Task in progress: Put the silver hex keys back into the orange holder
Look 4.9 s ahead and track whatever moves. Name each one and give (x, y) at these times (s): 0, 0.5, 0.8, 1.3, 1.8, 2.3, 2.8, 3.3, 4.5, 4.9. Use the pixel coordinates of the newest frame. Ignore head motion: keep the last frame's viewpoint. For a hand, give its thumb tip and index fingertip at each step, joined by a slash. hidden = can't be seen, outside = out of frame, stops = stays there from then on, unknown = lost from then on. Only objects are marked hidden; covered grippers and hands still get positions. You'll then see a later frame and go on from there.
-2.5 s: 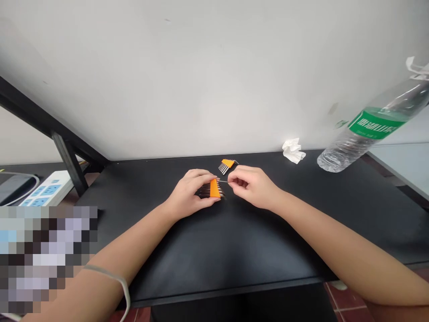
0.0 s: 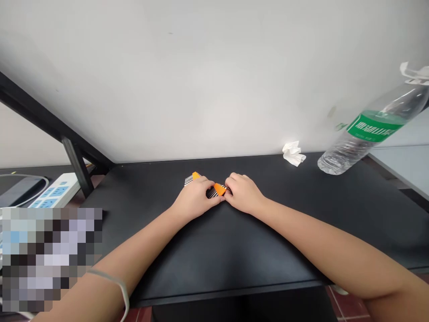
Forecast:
orange hex key holder: (219, 189) (219, 189) (215, 187) (211, 188) (209, 186) (210, 185) (213, 186) (220, 190) (218, 186) (222, 189)
bunch of large silver hex keys: (212, 193) (224, 189) (226, 184) (233, 184) (232, 186) (230, 189) (229, 193) hidden (231, 194) (231, 194)
left hand: (223, 197)/(216, 190) (223, 196)/(219, 190) (219, 195)/(215, 193) (214, 194)/(210, 192) (213, 193)/(210, 188) (214, 193)/(211, 187) (216, 194)/(214, 185) (223, 201)/(221, 182) (219, 195)/(220, 177) (223, 200)/(225, 179)
right hand: (228, 190)/(230, 191) (228, 191)/(225, 192) (236, 185)/(234, 186) (243, 179)/(244, 181) (243, 184)/(240, 181) (241, 186)/(243, 189) (240, 191)/(238, 190) (227, 188)/(226, 194) (238, 199)/(238, 195) (229, 187)/(225, 188)

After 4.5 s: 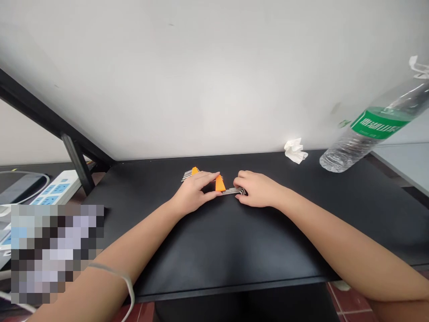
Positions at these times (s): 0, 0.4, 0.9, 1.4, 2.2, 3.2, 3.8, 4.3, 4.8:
orange hex key holder: (220, 183) (224, 186) (225, 192) (217, 183) (217, 183) (217, 181) (215, 184) stops
bunch of small silver hex keys: hidden hidden (230, 186) (234, 178) (243, 185) (236, 188) (232, 190) stops
largest silver hex key: hidden hidden hidden hidden hidden hidden (229, 198) (228, 186) (228, 185)
left hand: (221, 193)/(222, 175) (225, 197)/(227, 176) (227, 200)/(228, 184) (217, 190)/(217, 177) (218, 190)/(217, 177) (218, 188)/(216, 174) (216, 193)/(216, 179) stops
right hand: (240, 196)/(240, 193) (232, 185)/(227, 186) (227, 187)/(231, 192) (241, 177)/(244, 182) (251, 182)/(254, 185) (243, 195)/(243, 193) (242, 200)/(244, 203) (241, 186)/(242, 191) (242, 183)/(240, 189)

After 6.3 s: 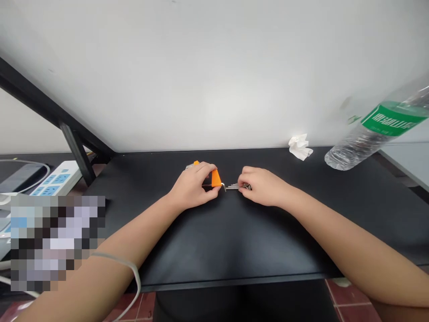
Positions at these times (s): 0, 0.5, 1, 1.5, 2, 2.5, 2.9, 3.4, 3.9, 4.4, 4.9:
orange hex key holder: (216, 178) (216, 179) (215, 180) (215, 180) (221, 185) (215, 181) stops
largest silver hex key: (222, 184) (222, 185) (221, 185) (222, 186) (228, 193) (222, 188) (223, 188) stops
large silver hex key: (233, 189) (233, 188) (233, 188) (227, 181) (227, 189) (222, 185) (222, 185) hidden hidden hidden hidden
medium silver hex key: hidden hidden hidden hidden hidden (236, 185) (236, 183) (228, 184) stops
left hand: (217, 186)/(217, 173) (216, 186)/(217, 173) (216, 187)/(217, 174) (215, 188)/(216, 174) (220, 191)/(222, 180) (217, 187)/(217, 175) (217, 188)/(217, 178) stops
right hand: (242, 189)/(244, 192) (246, 186)/(245, 189) (247, 186)/(245, 189) (241, 180)/(235, 184) (232, 188)/(226, 191) (245, 183)/(245, 185) (247, 183)/(248, 186) (237, 184)/(235, 188) (240, 183)/(234, 187) stops

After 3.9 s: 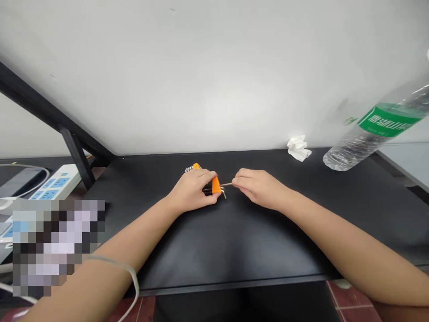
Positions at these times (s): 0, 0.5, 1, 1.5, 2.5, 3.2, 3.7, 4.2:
left hand: (217, 191)/(217, 181) (217, 191)/(217, 182) (218, 192)/(219, 182) (219, 193)/(223, 181) (218, 195)/(222, 183) (219, 194)/(224, 181) (223, 191)/(226, 173) (223, 193)/(225, 177)
right hand: (239, 185)/(234, 189) (239, 183)/(233, 188) (241, 186)/(234, 191) (232, 186)/(231, 188) (235, 191)/(236, 194) (225, 186)/(227, 186) (222, 188)/(224, 192) (226, 188)/(225, 189)

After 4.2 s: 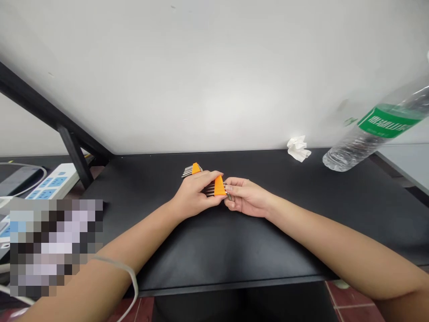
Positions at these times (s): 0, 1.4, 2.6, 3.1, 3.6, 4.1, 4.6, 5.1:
orange hex key holder: (219, 186) (218, 183) (219, 185) (221, 187) (225, 193) (219, 183) stops
small silver hex key: hidden (229, 178) (228, 180) (228, 183) (229, 187) hidden hidden hidden
left hand: (222, 193)/(224, 177) (218, 189)/(223, 172) (221, 193)/(224, 174) (223, 195)/(228, 176) (227, 201)/(234, 182) (221, 191)/(224, 173) stops
right hand: (226, 188)/(225, 190) (240, 182)/(237, 186) (243, 180)/(234, 186) (239, 184)/(231, 189) (229, 186)/(236, 191) (246, 180)/(246, 182) (249, 181)/(250, 185) (249, 180)/(247, 182)

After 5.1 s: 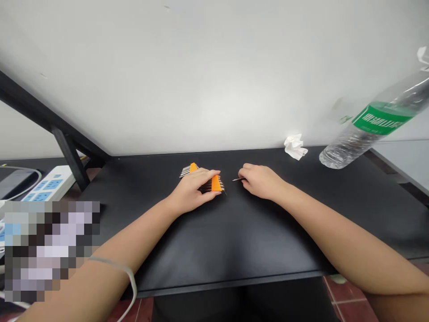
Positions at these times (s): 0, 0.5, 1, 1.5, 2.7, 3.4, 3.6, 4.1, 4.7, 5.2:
thin silver hex key: (237, 180) (240, 190) (226, 180) (226, 182) hidden hidden hidden hidden hidden hidden
thinnest silver hex key: hidden (237, 179) hidden hidden (241, 183) (226, 180) stops
right hand: (246, 179)/(244, 181) (248, 191)/(249, 193) (235, 182)/(235, 187) (235, 183)/(233, 189) (250, 187)/(250, 188) (237, 182)/(233, 187) stops

